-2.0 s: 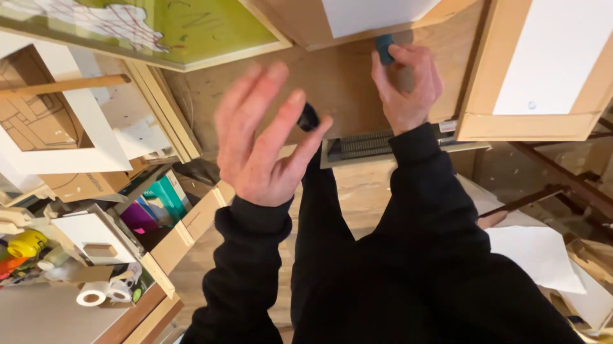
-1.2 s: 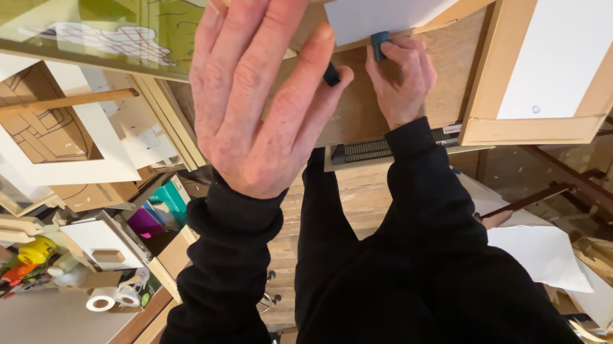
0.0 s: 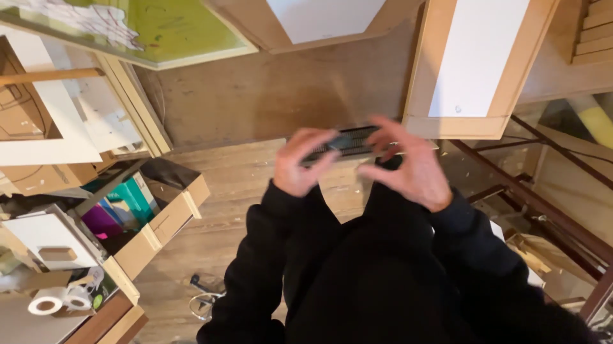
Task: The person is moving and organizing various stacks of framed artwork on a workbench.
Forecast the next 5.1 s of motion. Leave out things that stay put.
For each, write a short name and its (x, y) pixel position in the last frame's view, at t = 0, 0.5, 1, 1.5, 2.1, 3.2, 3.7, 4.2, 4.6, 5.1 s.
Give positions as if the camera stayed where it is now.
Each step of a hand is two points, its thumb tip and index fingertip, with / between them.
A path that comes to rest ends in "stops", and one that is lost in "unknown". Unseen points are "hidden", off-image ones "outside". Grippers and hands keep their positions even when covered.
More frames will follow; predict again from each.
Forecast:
small teal stamp: (341, 142) (263, 111) (253, 123) stops
wooden frame with dark blue artwork: (477, 53) (477, 53) (478, 64) (478, 150) (325, 45) (318, 52) outside outside outside outside
wooden frame with brown backing and white label: (326, 17) (326, 17) (326, 17) (326, 17) (326, 17) (315, 4) outside outside outside outside
left hand: (330, 154)/(325, 131) (269, 116)/(249, 106) (441, 125)/(411, 92) (360, 223)/(355, 146) (266, 111)/(215, 68) (246, 82)/(235, 57) (476, 11)/outside outside outside outside
right hand: (369, 163)/(378, 125) (506, 131)/(522, 120) (512, 107)/(525, 94) (592, 196)/(526, 146) (402, 77)/(408, 30) (395, 65)/(405, 31) outside outside outside outside

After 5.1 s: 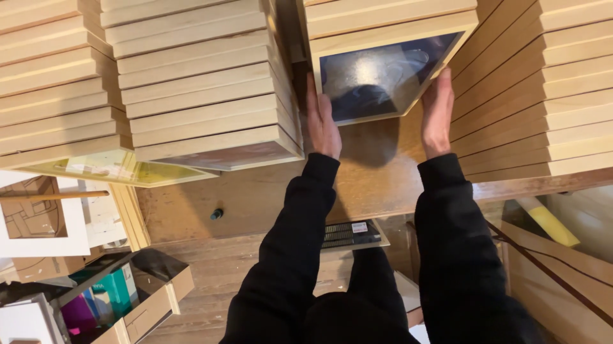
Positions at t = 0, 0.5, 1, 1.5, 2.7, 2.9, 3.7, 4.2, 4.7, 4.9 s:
wooden frame with dark blue artwork: (383, 76) (382, 74) (381, 73) (380, 74) (334, 95) (334, 95) (334, 95) hidden hidden hidden
wooden frame with red artwork: (225, 155) (225, 155) (225, 155) (225, 155) (225, 155) (225, 155) (232, 220) (341, 211) (364, 179) (363, 177)
left hand: (324, 94)/(309, 74) (341, 91)/(309, 71) (345, 88)/(310, 66) (346, 86)/(308, 65) (227, 212)/(195, 207) (201, 198)/(165, 188) (176, 251)/(198, 233) (301, 246)/(298, 227) (326, 220)/(321, 204) (331, 222)/(320, 204)
right hand: (445, 73)/(437, 56) (448, 66)/(428, 77) (443, 67)/(431, 51) (440, 69)/(429, 53) (318, 184)/(315, 179) (297, 167)/(296, 144) (292, 234)/(289, 220) (381, 253)/(386, 231) (399, 219)/(403, 202) (397, 216)/(401, 201)

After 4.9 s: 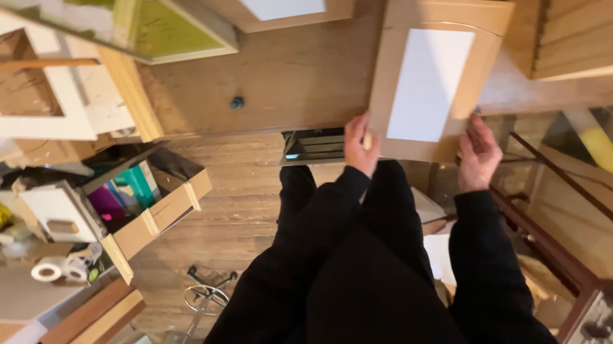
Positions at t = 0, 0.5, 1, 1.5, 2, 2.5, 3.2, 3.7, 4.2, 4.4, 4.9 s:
small teal stamp: (237, 102) (237, 102) (233, 105) (307, 55) (281, 6) outside outside (411, 66) (444, 33) (443, 40) (320, 137)
small black stamp cap: hidden hidden (222, 107) (187, 84) outside outside outside (192, 26) (245, 123) (258, 124) (309, 141)
left hand: (378, 138)/(369, 114) (238, 115)/(209, 99) (226, 118)/(214, 99) (197, 95)/(184, 70) (194, 6)/outside outside outside (209, 39)/(185, 4) (252, 133)/(241, 109) (266, 133)/(255, 112) (309, 153)/(308, 132)
right hand: (463, 139)/(475, 120) (227, 125)/(227, 97) (226, 112)/(230, 100) (313, 61)/(302, 43) (298, 5)/(286, 2) outside outside (411, 60)/(417, 65) (440, 34)/(443, 47) (440, 36)/(445, 45) (322, 137)/(328, 133)

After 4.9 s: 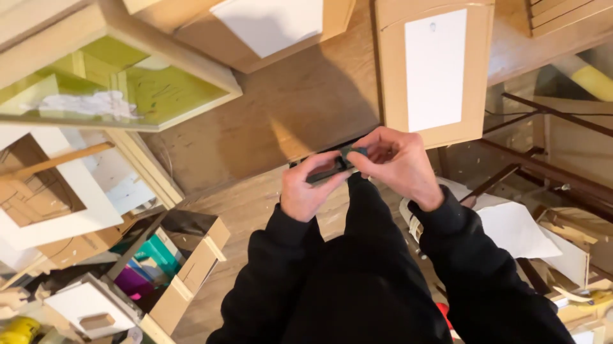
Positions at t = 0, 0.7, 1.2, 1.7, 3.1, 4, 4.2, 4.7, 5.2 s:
small teal stamp: (356, 155) (308, 194) (289, 185) (232, 167) (237, 163) stops
small black stamp cap: (340, 162) (299, 198) (281, 188) hidden hidden hidden hidden hidden hidden
wooden frame with red artwork: (435, 70) (435, 70) (435, 70) (435, 70) (356, 106) (317, 28) (318, 38) (356, 81) (348, 29)
wooden frame with brown backing and white label: (268, 21) (268, 21) (268, 21) (268, 21) (268, 21) (268, 21) (268, 21) (354, 52) outside
left hand: (344, 174)/(335, 153) (304, 209)/(294, 189) (291, 194)/(280, 178) (243, 167)/(222, 162) (260, 186)/(272, 146) (235, 104)/(224, 78) (245, 103)/(223, 79) (321, 140)/(285, 119) (319, 78)/(275, 64)
right hand: (354, 154)/(358, 148) (303, 199)/(307, 191) (286, 192)/(288, 181) (476, 118)/(494, 104) (456, 102)/(432, 73) (398, 10)/(363, 15) (399, 17)/(370, 14) (457, 69)/(426, 44) (463, 39)/(441, 33)

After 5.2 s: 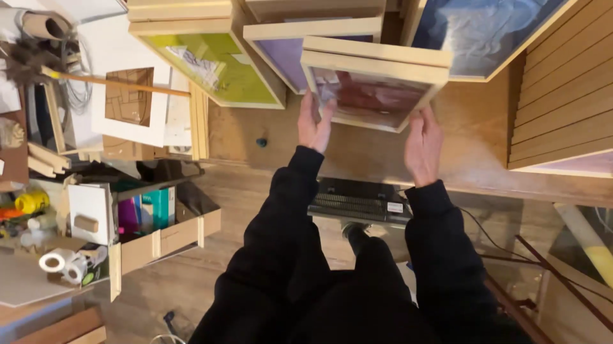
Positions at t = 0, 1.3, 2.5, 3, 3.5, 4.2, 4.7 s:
small teal stamp: (262, 142) (262, 142) (262, 142) (262, 142) (262, 142) (253, 154) (321, 136)
small black stamp cap: hidden hidden hidden hidden hidden (245, 151) (237, 110)
wooden frame with red artwork: (372, 94) (464, 58) (442, 79) (442, 79) (442, 79) hidden hidden
wooden frame with purple artwork: (287, 55) (287, 55) (307, 65) (304, 137) (323, 139) stops
left hand: (330, 105)/(309, 86) (443, 76)/(401, 41) (259, 75)/(244, 58) (261, 179)/(257, 167) (286, 177)/(275, 165) (246, 157)/(243, 143) (240, 121)/(237, 100)
right hand: (417, 116)/(410, 111) (536, 54)/(523, 66) (364, 67)/(360, 58) (344, 195)/(344, 186) (341, 198)/(349, 189) (248, 157)/(251, 147) (307, 133)/(308, 129)

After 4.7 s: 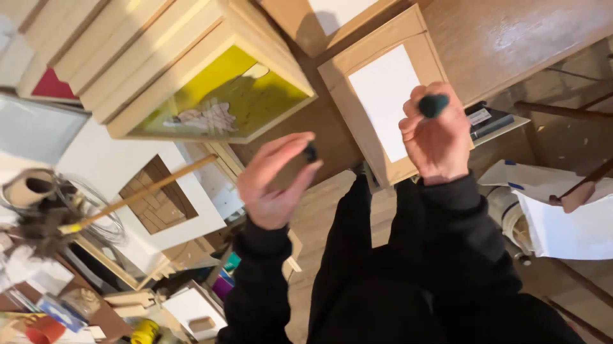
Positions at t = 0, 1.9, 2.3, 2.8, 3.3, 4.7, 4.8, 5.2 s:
small teal stamp: (432, 105) (394, 50) (368, 79) (372, 75) (321, 174) (297, 168) (299, 176) (299, 176)
small black stamp cap: (310, 153) hidden (305, 164) (315, 177) (330, 166) hidden hidden hidden
wooden frame with purple artwork: (388, 97) (388, 97) (388, 97) (388, 97) (388, 97) (388, 97) (409, 110) (394, 116)
right hand: (417, 116)/(412, 109) (395, 61)/(398, 47) (372, 82)/(371, 76) (380, 77)/(378, 70) (337, 172)/(330, 160) (474, 152)/(495, 127) (474, 151)/(495, 126) (451, 157)/(465, 129)

